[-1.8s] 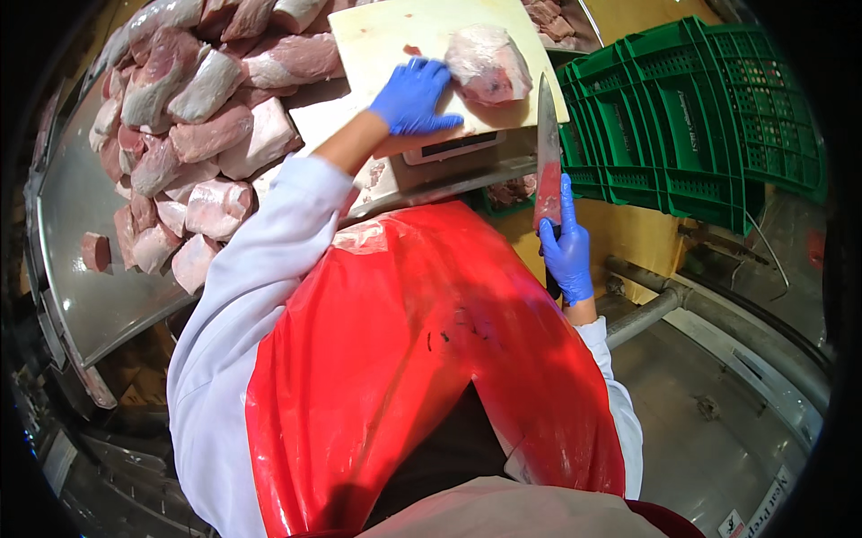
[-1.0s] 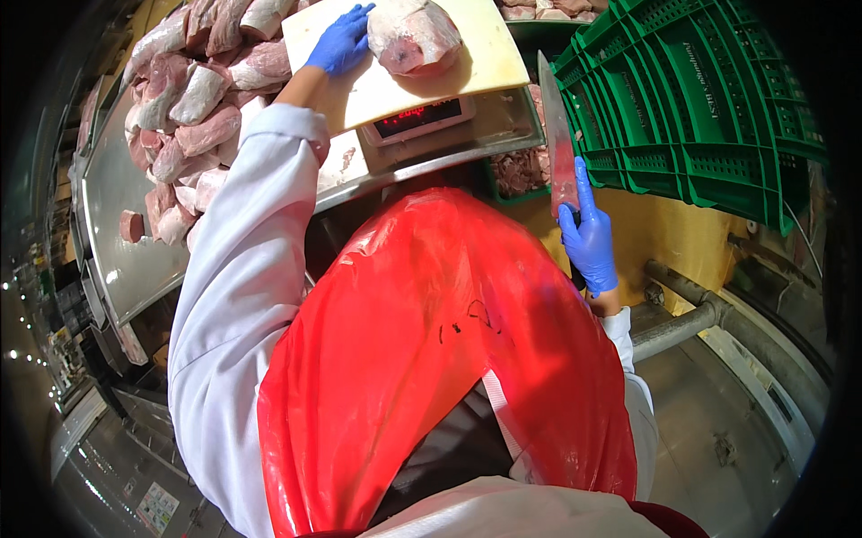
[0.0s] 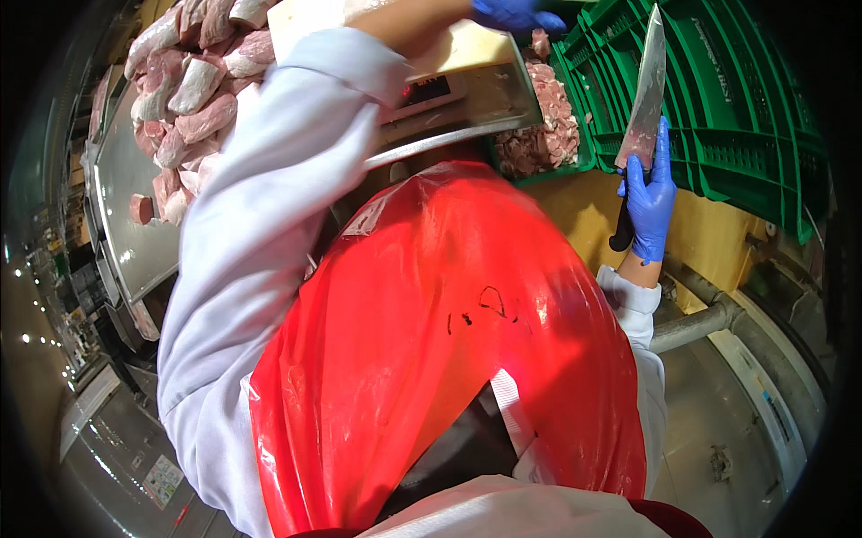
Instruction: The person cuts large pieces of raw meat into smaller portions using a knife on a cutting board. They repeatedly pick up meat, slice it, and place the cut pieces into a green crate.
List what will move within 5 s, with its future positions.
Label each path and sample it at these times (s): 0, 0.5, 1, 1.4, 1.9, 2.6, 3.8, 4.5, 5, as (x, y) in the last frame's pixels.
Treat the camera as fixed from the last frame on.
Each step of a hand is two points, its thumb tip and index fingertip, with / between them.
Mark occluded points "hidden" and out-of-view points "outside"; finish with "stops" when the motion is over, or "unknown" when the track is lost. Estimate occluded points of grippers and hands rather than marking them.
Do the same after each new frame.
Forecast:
large knife with black handle: (642, 132) (631, 145) (579, 101) outside (395, 55) (390, 35) (457, 29) (413, 89) (454, 79)
large round chunk of raw meat: (390, 17) (388, 18) (370, 38) (384, 35) (390, 31) (390, 31) (416, 23) (414, 16) (424, 13)
left hand: (557, 25)/outside (406, 19)/outside (323, 53)/(304, 27) (354, 42)/(341, 30) (294, 59)/(286, 49) (352, 60)/(345, 65) (389, 27)/(398, 16) (309, 18)/(305, 12) (386, 16)/(377, 13)
right hand: (632, 158)/(661, 122) (623, 170)/(650, 138) (568, 125)/(586, 90) (415, 13)/outside (430, 94)/(412, 44) (404, 69)/(400, 15) (437, 36)/outside (426, 130)/(431, 79) (447, 105)/(483, 56)

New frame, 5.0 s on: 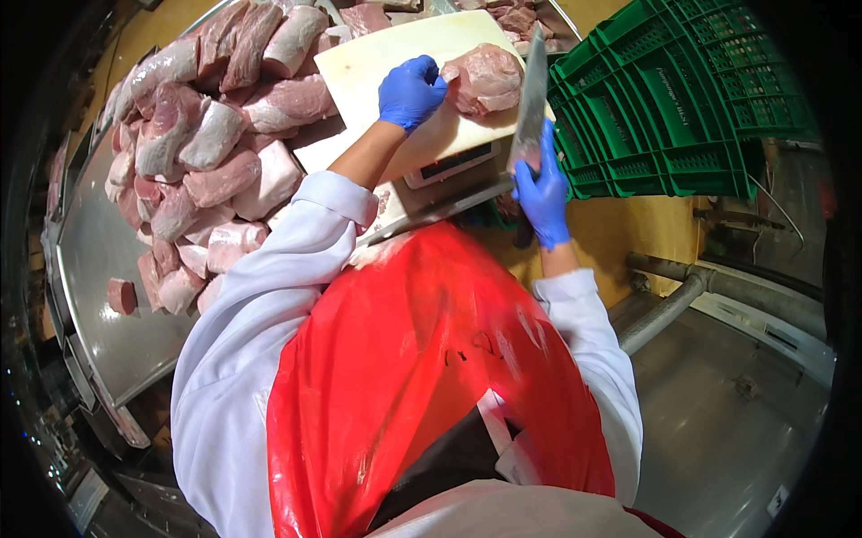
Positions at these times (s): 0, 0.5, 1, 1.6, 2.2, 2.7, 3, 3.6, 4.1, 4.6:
large knife with black handle: (527, 141) (475, 66) (507, 179) (468, 192) (621, 156) (617, 175) (599, 145) (495, 120) (559, 156) (484, 135)
large round chunk of raw meat: (483, 81) (484, 77) (485, 83) (487, 89) (487, 89) (486, 88) (483, 95) (492, 94) (488, 92) (484, 98)
thin strip of meat trimming: hidden (447, 75) (430, 68) (406, 59) (548, 78) hidden hidden hidden hidden hidden
left hand: (447, 80)/(435, 76) (428, 70)/(423, 69) (446, 76)/(428, 68) (392, 58)/(395, 61) (572, 53)/(560, 58) (472, 97)/(516, 76) (478, 79)/(428, 76) (388, 74)/(371, 69) (460, 95)/(442, 90) (434, 98)/(428, 104)
right hand: (523, 163)/(548, 122) (468, 84)/(497, 51) (498, 208)/(525, 160) (480, 216)/(486, 165) (610, 169)/(633, 141) (612, 188)/(628, 161) (594, 165)/(606, 133) (512, 151)/(506, 110) (563, 183)/(567, 144) (502, 161)/(497, 122)

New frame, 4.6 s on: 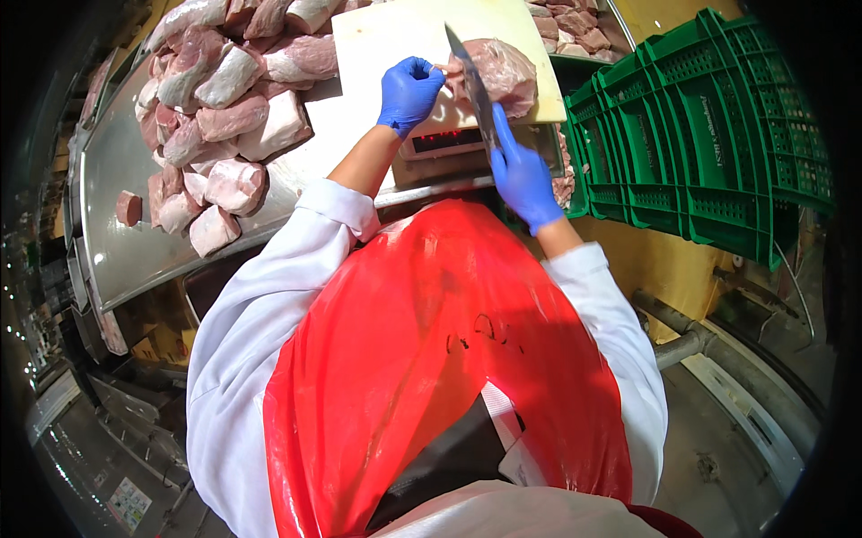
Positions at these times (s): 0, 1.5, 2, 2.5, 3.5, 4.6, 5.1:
large knife with black handle: (483, 118) (626, 198) (619, 196) (499, 88) (480, 82) (479, 168) (466, 161)
small pink meat trimming: (448, 69) (601, 122) hidden hidden hidden hidden hidden
small fatty meat trimming: hidden hidden hidden hidden hidden (437, 85) (415, 63)
left hand: (442, 72)/(436, 78) (551, 106)/(580, 57) (490, 64)/(448, 68) (407, 78)/(389, 73) (468, 91)/(464, 92) (423, 78)/(425, 81) (404, 41)/(408, 42)
right hand: (499, 150)/(501, 107) (610, 213)/(638, 190) (605, 214)/(631, 188) (505, 119)/(513, 74) (487, 143)/(493, 96) (473, 196)/(493, 150) (470, 195)/(481, 148)

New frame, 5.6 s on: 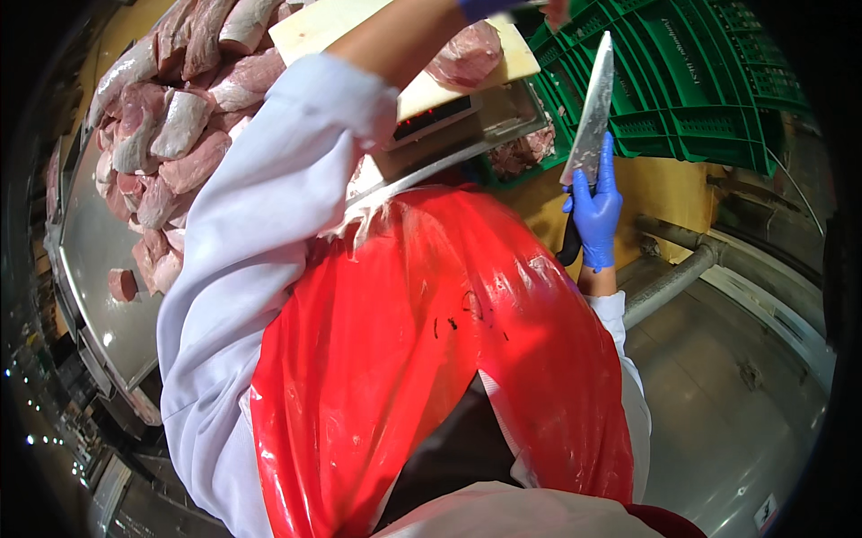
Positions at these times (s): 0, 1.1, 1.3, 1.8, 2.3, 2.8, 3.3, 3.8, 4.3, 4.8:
large knife with black handle: (586, 151) (506, 114) (544, 113) (496, 48) (499, 108) (448, 46) (470, 86) (563, 89) (506, 88) (514, 65)
tiny pale meat trimming: hidden hidden hidden hidden hidden hidden hidden (386, 84) (415, 97) hidden
left hand: outside (339, 104)/(324, 97) (462, 84)/(444, 78) (441, 85)/(438, 80) (433, 92)/(430, 92) (444, 90)/(438, 81) (440, 96)/(434, 91) (384, 90)/(381, 85) (412, 104)/(413, 100) (446, 106)/(456, 86)
right hand: (576, 173)/(603, 136) (536, 138)/(519, 111) (560, 143)/(557, 110) (501, 76)/(505, 32) (557, 150)/(518, 114) (493, 91)/(458, 45) (544, 116)/(490, 87) (586, 117)/(571, 82) (572, 112)/(525, 87) (542, 93)/(524, 55)

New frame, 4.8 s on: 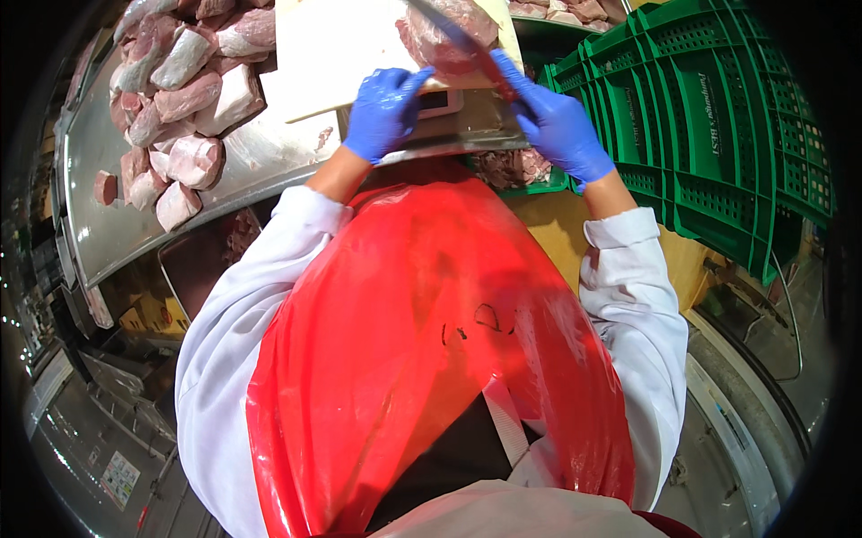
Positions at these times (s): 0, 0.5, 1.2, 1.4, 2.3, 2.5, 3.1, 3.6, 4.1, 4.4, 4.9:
large knife with black handle: (488, 67) (440, 67) (430, 69) (548, 88) (614, 177) (563, 114) (460, 19) (467, 148) (420, 27) (429, 144) (427, 35)
left hand: (411, 96)/(427, 78) (431, 94)/(433, 84) (433, 95)/(439, 82) (430, 97)/(436, 83) (544, 102)/(553, 79) outside (336, 35)/(335, 25) (339, 15)/(334, 11) (406, 46)/(406, 47) (398, 37)/(400, 35) (420, 43)/(419, 44)
right hand: (517, 105)/(496, 57) (505, 101)/(453, 66) (502, 92)/(445, 69) (618, 119)/(563, 91) (592, 201)/(632, 175) (543, 144)/(586, 103) (464, 42)/outside (491, 200)/(478, 152) (426, 78)/(434, 24) (437, 203)/(436, 142) (423, 75)/(436, 22)

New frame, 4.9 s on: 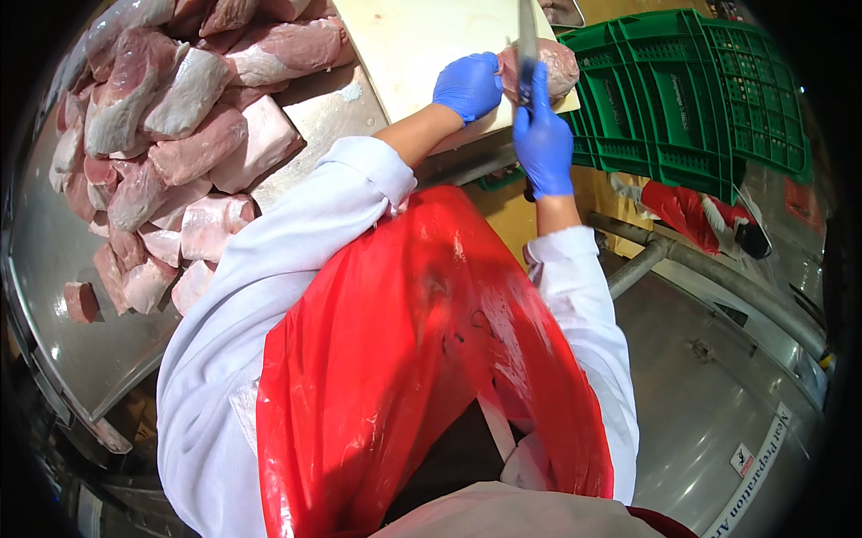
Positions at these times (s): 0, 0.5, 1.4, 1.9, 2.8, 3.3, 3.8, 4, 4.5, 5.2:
large knife with black handle: (527, 74) (514, 87) (609, 173) (621, 158) (523, 67) (550, 87) (539, 93) (533, 91) (593, 109) (593, 122)
large round chunk of raw meat: (540, 71) (540, 71) (540, 71) (510, 46) (525, 80) (562, 100) (562, 100) (562, 100) (562, 100) (550, 78)
pink slice of meat trimming: hidden (491, 67) (613, 75) hidden hidden hidden hidden hidden hidden hidden
left hand: (502, 76)/(493, 74) (477, 65)/(467, 63) (607, 86)/(606, 66) (510, 9)/outside (485, 57)/(470, 31) (492, 51)/(478, 22) (391, 35)/(400, 28) (409, 49)/(408, 41) (513, 64)/(505, 25) (524, 89)/(546, 48)
right hand: (523, 109)/(540, 66) (509, 139)/(531, 91) (595, 193)/(629, 169) (611, 177)/(636, 152) (516, 75)/(519, 53) (541, 100)/(551, 76) (537, 120)/(556, 84) (529, 113)/(549, 76) (580, 116)/(602, 98) (583, 131)/(601, 113)

